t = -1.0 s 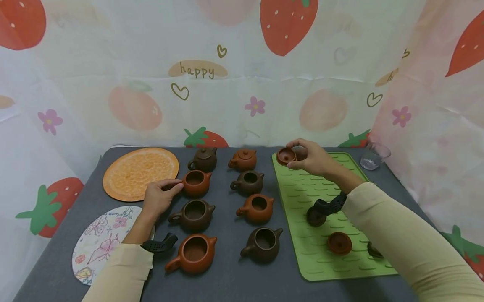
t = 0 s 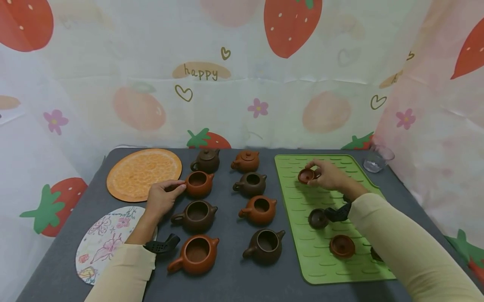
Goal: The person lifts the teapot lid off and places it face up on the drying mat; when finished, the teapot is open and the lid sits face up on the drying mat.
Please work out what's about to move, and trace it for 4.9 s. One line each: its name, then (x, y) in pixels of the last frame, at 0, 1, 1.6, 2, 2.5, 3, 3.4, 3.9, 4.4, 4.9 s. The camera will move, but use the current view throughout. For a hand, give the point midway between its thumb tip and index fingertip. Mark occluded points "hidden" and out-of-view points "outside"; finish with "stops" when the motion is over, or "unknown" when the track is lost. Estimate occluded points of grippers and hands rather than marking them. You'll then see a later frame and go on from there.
left hand: (187, 180) (186, 180) (186, 166) (203, 152) (228, 146) (236, 152) (238, 155) (237, 160) stops
right hand: (299, 174) (297, 180) (299, 172) (293, 157) (267, 147) (250, 149) (243, 151) stops

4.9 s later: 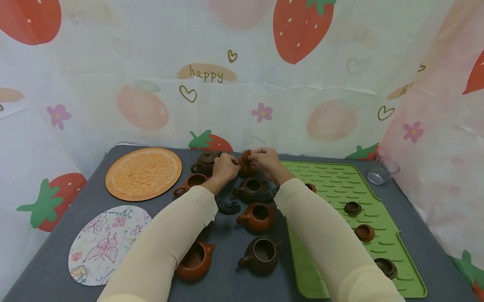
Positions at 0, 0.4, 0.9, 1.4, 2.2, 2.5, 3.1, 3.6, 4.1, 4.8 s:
small red clay teapot lid: (247, 156) (249, 156) (253, 152) (261, 149) (290, 149) (301, 151) (321, 158) (331, 168) (340, 178) (343, 184)
right hand: (246, 155) (249, 148) (249, 148) (257, 148) (284, 150) (294, 152) (312, 158) (321, 167) (328, 176) (333, 182)

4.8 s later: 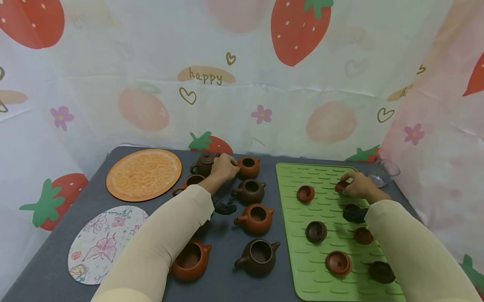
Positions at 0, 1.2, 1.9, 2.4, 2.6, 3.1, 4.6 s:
left hand: (237, 165) (231, 151) (204, 149) (198, 156) (198, 161) stops
right hand: (332, 184) (334, 167) (323, 159) (310, 154) (303, 152) (279, 145) (213, 151)

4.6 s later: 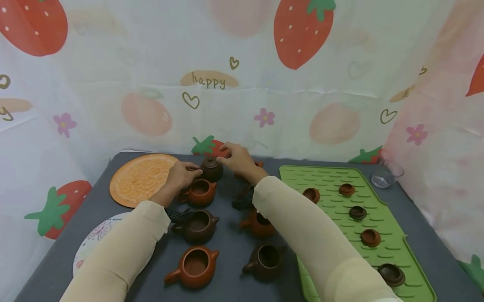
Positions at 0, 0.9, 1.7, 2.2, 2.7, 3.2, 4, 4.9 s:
dark brown teapot lid: (211, 163) (210, 162) (209, 161) (208, 159) (210, 159) (213, 157) (217, 155) (220, 146)
right hand: (216, 155) (209, 159) (207, 159) (210, 157) (213, 159) (213, 152) (211, 154) (216, 147)

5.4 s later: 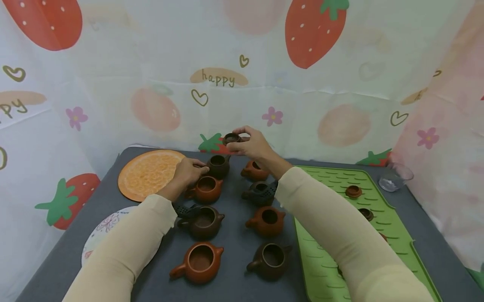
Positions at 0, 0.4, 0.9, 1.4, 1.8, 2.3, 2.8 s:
dark brown teapot lid: (231, 139) (240, 139) (255, 142) (273, 142) (287, 147) (301, 153) (309, 162)
right hand: (227, 141) (235, 140) (250, 143) (268, 143) (280, 147) (293, 153) (300, 161)

